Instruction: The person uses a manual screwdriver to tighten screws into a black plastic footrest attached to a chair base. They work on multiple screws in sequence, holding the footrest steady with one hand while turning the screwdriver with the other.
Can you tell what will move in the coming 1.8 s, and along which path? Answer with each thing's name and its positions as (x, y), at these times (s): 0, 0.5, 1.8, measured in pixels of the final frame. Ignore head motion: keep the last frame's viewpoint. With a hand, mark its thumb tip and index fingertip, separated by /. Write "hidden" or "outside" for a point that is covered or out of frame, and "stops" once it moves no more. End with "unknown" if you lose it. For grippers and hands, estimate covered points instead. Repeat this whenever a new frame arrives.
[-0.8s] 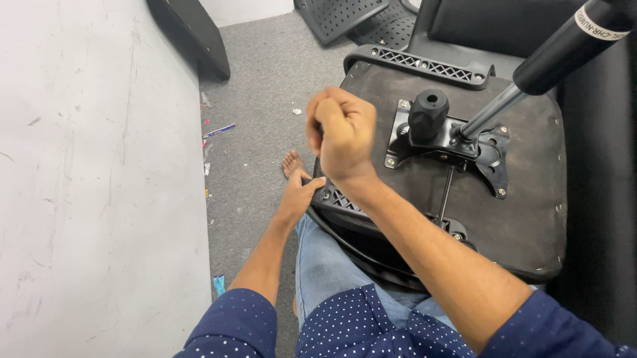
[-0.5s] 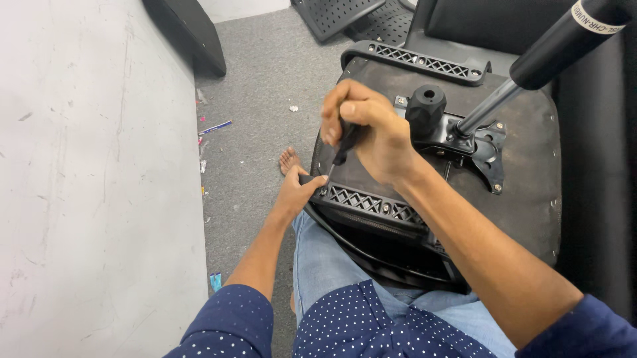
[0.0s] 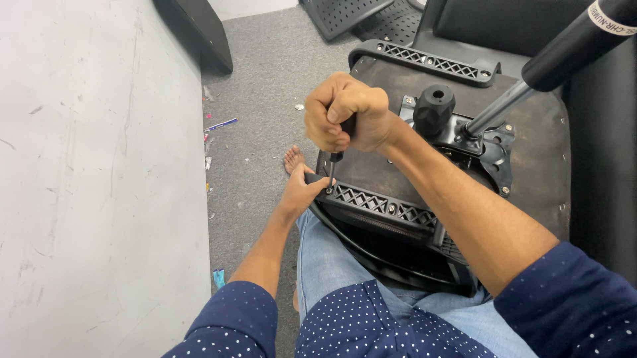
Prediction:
black-handled screwdriver: (338, 149) (324, 128) (360, 152)
right hand: (340, 117)/(342, 131) (322, 102)/(318, 127) (387, 95)/(374, 110)

